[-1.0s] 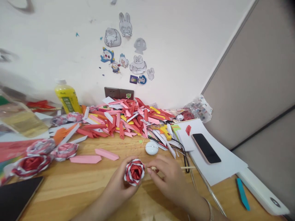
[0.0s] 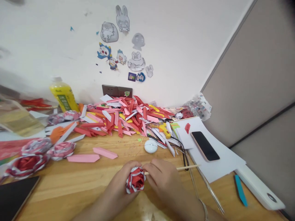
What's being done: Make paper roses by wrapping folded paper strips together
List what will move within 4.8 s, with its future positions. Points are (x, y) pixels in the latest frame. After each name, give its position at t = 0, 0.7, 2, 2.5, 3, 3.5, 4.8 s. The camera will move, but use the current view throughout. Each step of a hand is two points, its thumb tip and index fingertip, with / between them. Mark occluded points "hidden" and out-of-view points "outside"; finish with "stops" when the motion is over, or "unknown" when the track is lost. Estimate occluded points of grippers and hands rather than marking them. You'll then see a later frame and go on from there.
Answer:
red and white paper rose: (136, 180) (138, 186) (133, 173) (138, 177) (140, 185) (140, 185) (138, 185)
left hand: (138, 184)/(143, 170) (140, 188)/(147, 180) (139, 177)/(137, 160) (141, 193)/(142, 164) (142, 194)/(146, 173) (143, 192)/(146, 177) (140, 194)/(143, 176)
right hand: (147, 170)/(144, 174) (143, 172)/(149, 179) (147, 169)/(146, 174) (147, 168)/(147, 173) (146, 171)/(146, 174) (147, 172)/(147, 175) (146, 174)/(148, 176)

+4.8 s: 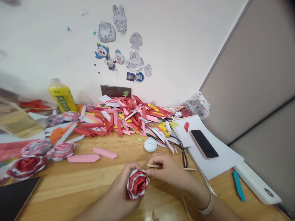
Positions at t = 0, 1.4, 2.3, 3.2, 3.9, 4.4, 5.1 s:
red and white paper rose: (137, 184) (136, 183) (134, 177) (133, 174) (137, 170) stops
thin wooden stick: (172, 168) (168, 168) (169, 170) (171, 169) (169, 161) stops
left hand: (139, 192)/(142, 174) (139, 191)/(143, 178) (139, 182)/(139, 167) (138, 179)/(139, 165) (142, 182)/(140, 158) (135, 173)/(140, 159) (133, 174)/(140, 162)
right hand: (146, 172)/(147, 174) (144, 171)/(145, 175) (147, 175)/(149, 178) (146, 165)/(145, 169) (148, 166)/(141, 168) (148, 166)/(144, 170) (146, 168)/(142, 171)

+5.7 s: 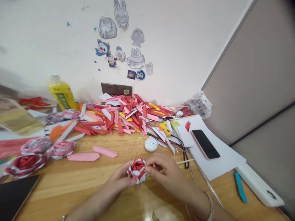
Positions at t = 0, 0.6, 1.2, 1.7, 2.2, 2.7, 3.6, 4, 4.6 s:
red and white paper rose: (137, 171) (137, 171) (138, 172) (138, 174) (139, 174) (140, 178) (141, 179) stops
left hand: (138, 181)/(143, 170) (139, 181)/(144, 167) (139, 182)/(146, 167) (140, 186)/(147, 167) (140, 186)/(147, 166) (139, 193)/(149, 167) (143, 194)/(151, 169) (143, 194)/(151, 171) (147, 188)/(152, 169)
right hand: (144, 168)/(145, 173) (144, 170)/(144, 175) (145, 171)/(144, 174) (145, 172)/(146, 175) (144, 174)/(146, 177) (144, 187)/(145, 176) (145, 191)/(144, 175) (145, 188)/(145, 175) (147, 182)/(146, 175)

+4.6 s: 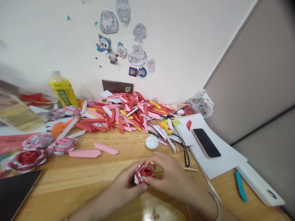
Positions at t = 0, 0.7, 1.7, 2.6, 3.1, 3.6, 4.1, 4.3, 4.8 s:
red and white paper rose: (143, 175) (141, 170) (142, 172) (140, 169) (140, 168) (141, 173) (141, 173) (142, 173) (143, 176)
thin wooden stick: (174, 166) (179, 162) (175, 166) (177, 161) (176, 162) (177, 164) (177, 163) (176, 162) (177, 159)
left hand: (148, 185)/(153, 167) (146, 178)/(147, 162) (146, 181)/(149, 166) (145, 177)/(143, 161) (144, 177)/(143, 160) (144, 178)/(146, 164) (143, 179)/(146, 163) (143, 179)/(148, 164) (142, 180)/(150, 164)
right hand: (148, 179)/(147, 172) (148, 172)/(149, 176) (147, 177)/(148, 182) (150, 168)/(150, 168) (149, 165)/(149, 164) (150, 167)/(150, 167) (149, 165)/(147, 168) (150, 164)/(147, 167) (148, 166)/(149, 170)

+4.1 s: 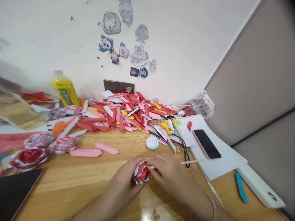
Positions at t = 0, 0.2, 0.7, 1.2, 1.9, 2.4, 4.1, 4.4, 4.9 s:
thin wooden stick: (178, 164) (177, 162) (178, 159) (178, 158) (177, 158) (171, 160) (177, 159) (175, 160) (174, 161)
right hand: (150, 165)/(148, 168) (151, 164)/(148, 168) (149, 166)/(149, 170) (148, 167)/(148, 170) (150, 168)/(149, 170) (145, 172)/(143, 172) (145, 168)/(137, 164) stops

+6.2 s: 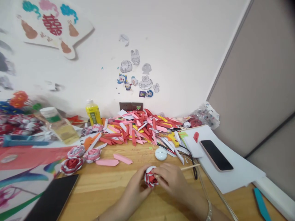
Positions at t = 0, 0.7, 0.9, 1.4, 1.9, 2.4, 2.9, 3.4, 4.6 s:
red and white paper rose: (151, 176) (151, 185) (151, 184) (151, 183) (151, 184) (151, 185) (150, 185) (150, 184) (150, 181)
left hand: (152, 186)/(153, 168) (151, 191)/(157, 174) (151, 190)/(156, 173) (151, 189)/(157, 172) (150, 189)/(156, 172) (150, 189)/(158, 173) (151, 189)/(158, 173) (150, 189)/(157, 172) (150, 189)/(154, 173)
right hand: (156, 175)/(151, 175) (157, 176)/(156, 178) (158, 176)/(158, 181) (158, 174)/(156, 176) (156, 176)/(155, 179) (156, 177)/(157, 180) (156, 178)/(157, 181) (156, 180)/(155, 181) (157, 182)/(153, 181)

